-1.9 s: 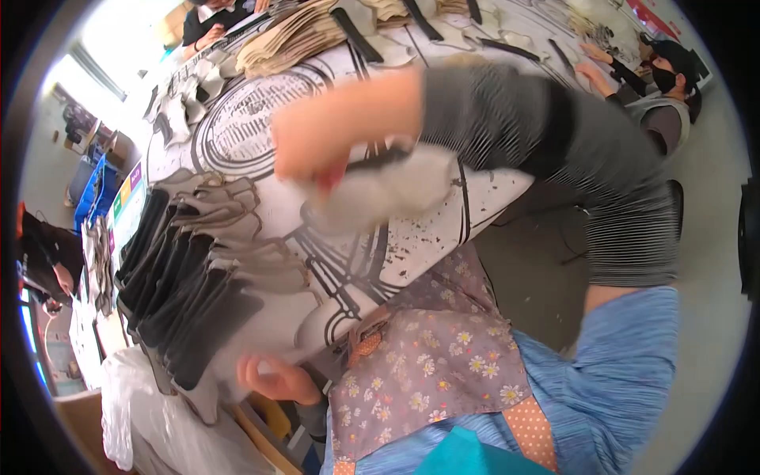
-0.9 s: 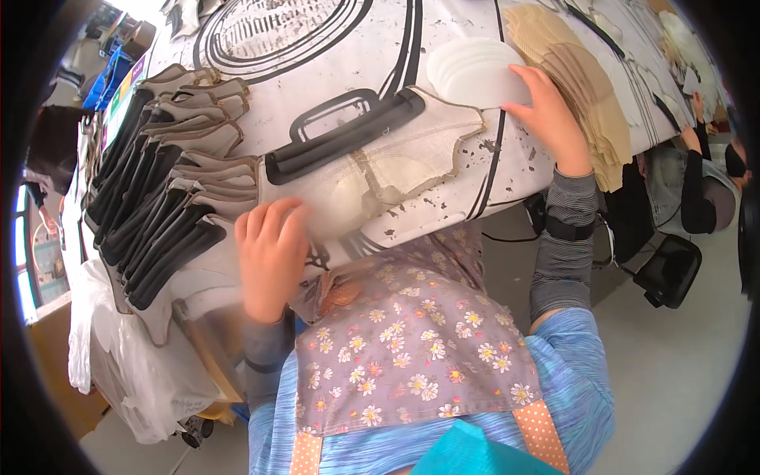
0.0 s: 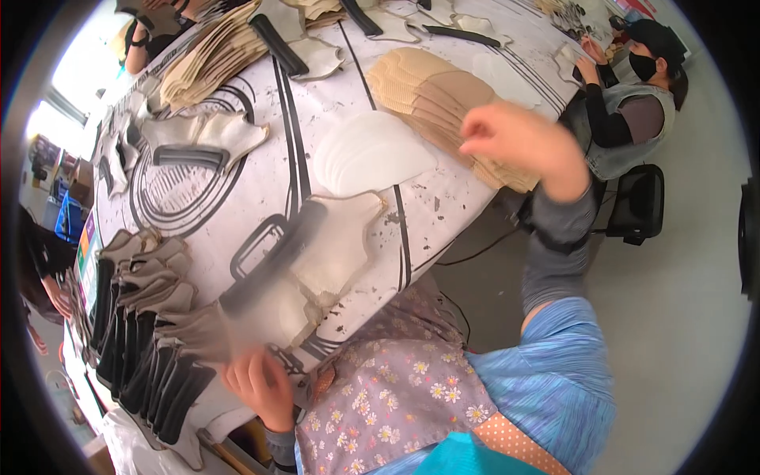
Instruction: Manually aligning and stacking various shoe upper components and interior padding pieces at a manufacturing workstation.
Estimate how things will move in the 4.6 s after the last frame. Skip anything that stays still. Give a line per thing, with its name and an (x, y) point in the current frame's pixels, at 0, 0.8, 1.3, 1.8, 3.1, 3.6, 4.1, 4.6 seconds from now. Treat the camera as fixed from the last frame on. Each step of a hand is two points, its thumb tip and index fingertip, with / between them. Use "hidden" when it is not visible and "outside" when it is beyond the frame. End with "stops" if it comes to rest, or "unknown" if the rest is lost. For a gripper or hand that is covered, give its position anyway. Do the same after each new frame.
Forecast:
grey shoe upper with black collar: (463, 32) (463, 32) (464, 28) (494, 38) (451, 30) (468, 16) outside outside
grey shoe upper with black collar: (433, 8) (433, 8) (433, 8) (439, 4) outside outside outside (218, 12)
tan and brown mesh panel: hidden hidden hidden hidden hidden hidden (422, 20) (283, 78)
left hand: (268, 362)/(263, 352) (241, 316)/(226, 316) (246, 326)/(233, 324) (251, 334)/(239, 331) (267, 360)/(259, 354) (272, 362)/(263, 360) (260, 386)/(247, 379) (242, 155)/(196, 81)
right hand: (468, 150)/(473, 137) (436, 38)/(438, 39) (475, 32)/(469, 31) (465, 31)/(463, 31) (474, 7)/(477, 3) outside outside unknown

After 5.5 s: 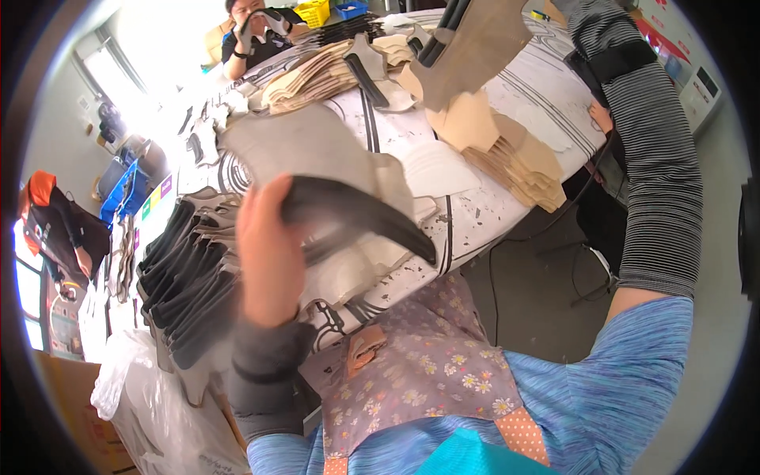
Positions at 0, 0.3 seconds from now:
grey shoe upper with black collar: (332, 190) (321, 235)
tan and brown mesh panel: (461, 119) (465, 94)
left hand: (284, 199)/(285, 183) (205, 272)/(216, 255)

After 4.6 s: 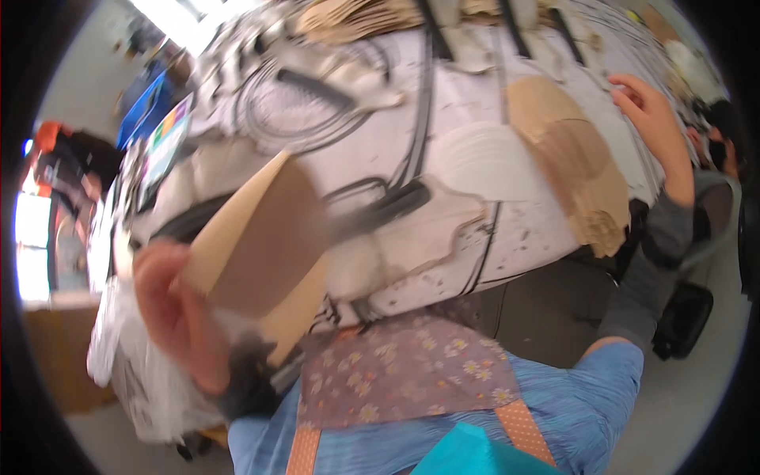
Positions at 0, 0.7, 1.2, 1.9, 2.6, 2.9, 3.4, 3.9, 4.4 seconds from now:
grey shoe upper with black collar: (196, 190) (196, 190) (196, 190) (196, 190) (181, 217) (165, 192) (507, 55) (492, 79) (570, 41)
tan and brown mesh panel: (267, 249) (523, 204) (641, 128) (558, 134) (558, 152) stops
left hand: (182, 271)/(175, 251) (221, 336)/(202, 327) (219, 336)/(209, 325) (218, 336)/(205, 325) (250, 310)/(246, 304) (255, 305)/(249, 298) (258, 309)/(249, 300) (247, 310)/(241, 302) (243, 314)/(236, 303)
right hand: (614, 95)/(610, 85) (537, 143)/(521, 84) (646, 83)/(639, 61) (574, 117)/(571, 114) (256, 211)/(238, 199) (240, 173)/(243, 165) outside (532, 64)/(518, 45) (620, 64)/(610, 60)

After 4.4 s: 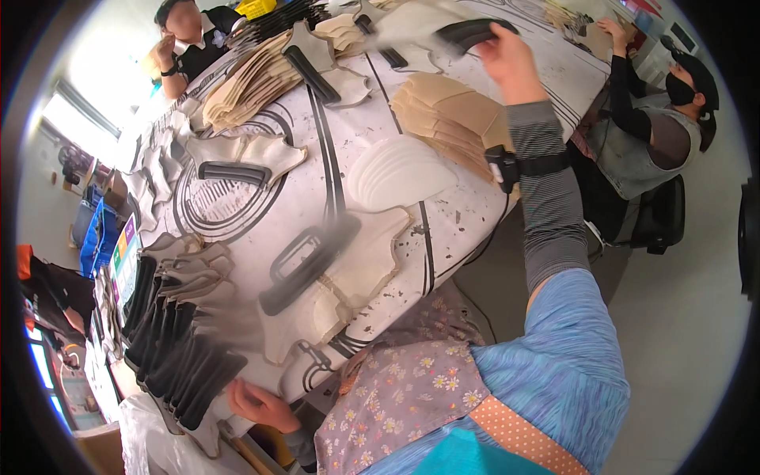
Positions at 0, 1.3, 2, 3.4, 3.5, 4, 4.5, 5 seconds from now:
grey shoe upper with black collar: (437, 30) (493, 104) hidden hidden hidden hidden hidden hidden
white half-moon padding piece: (407, 182) (396, 186) (338, 318) (336, 298) stops
left hand: (246, 388)/(237, 380) (254, 399)/(244, 396) (328, 335)/(323, 331) (318, 326)/(309, 351) (318, 326)/(309, 350) (324, 326)/(316, 348) stops
right hand: (487, 26)/(479, 28) (424, 193)/(411, 162) (365, 289)/(358, 275) (365, 281)/(379, 284) (365, 281)/(379, 284) (368, 279)/(381, 281) (360, 276)/(381, 273) (370, 270)/(387, 255)

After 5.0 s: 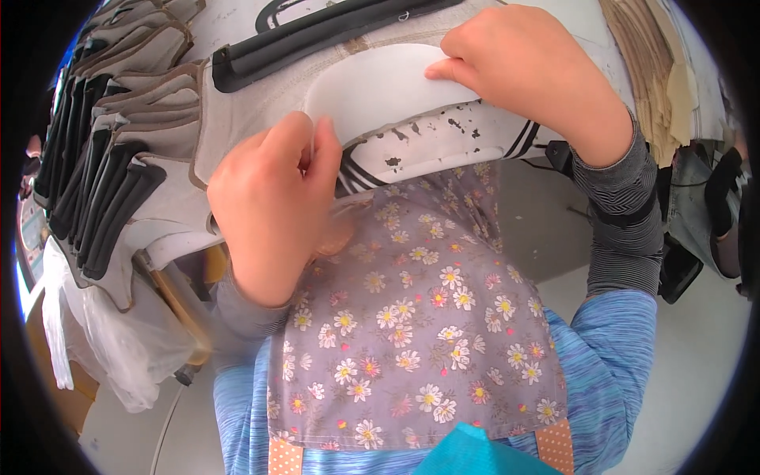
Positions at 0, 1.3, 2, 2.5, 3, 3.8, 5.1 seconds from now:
grey shoe upper with black collar: (354, 57) (354, 55) (348, 58) (396, 74) (398, 71) (392, 71) (405, 66)
white half-moon padding piece: (386, 85) (392, 75) (385, 71) (419, 110) (420, 104) (411, 107) (419, 106)
left hand: (324, 130)/(294, 167) (416, 147)/(411, 87) (420, 147)/(411, 88) (259, 179)/(261, 198) (311, 156)/(335, 166) (308, 148)/(315, 155) (325, 220)/(309, 183)
right hand: (452, 75)/(490, 70) (485, 39)/(500, 52) (456, 41)/(484, 32) (504, 122)/(509, 101) (451, 151)/(402, 113) (399, 171)/(361, 130) (581, 142)/(573, 125)

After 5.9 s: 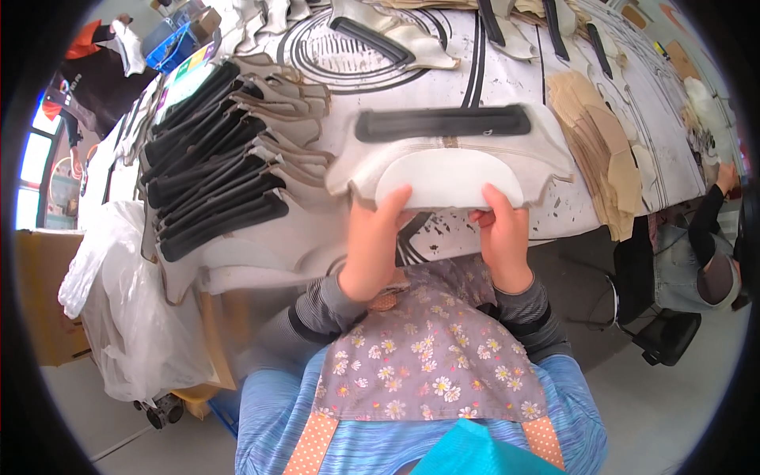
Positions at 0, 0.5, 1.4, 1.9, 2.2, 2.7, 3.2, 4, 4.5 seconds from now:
grey shoe upper with black collar: (449, 152) (429, 107) (430, 152) (401, 147) (424, 142) (432, 147) (370, 196) (260, 244) (243, 244)
white half-moon padding piece: (448, 178) (419, 121) (421, 169) (424, 174) (424, 156) (424, 162) (369, 205) (260, 261) (244, 264)
left hand: (404, 184)/(408, 170) (383, 145)/(375, 130) (392, 180)/(394, 158) (382, 190)/(386, 173) (384, 190)/(380, 160) (395, 220)/(382, 181) (332, 260)/(308, 234) (239, 266)/(235, 264) (235, 266)/(209, 276)
right hand: (488, 186)/(477, 175) (449, 154)/(454, 129) (447, 184)/(456, 159) (476, 172)/(482, 142) (465, 174)/(486, 145) (459, 175)/(472, 152) (410, 218)/(415, 191) (331, 255)/(341, 265) (285, 266)/(256, 264)

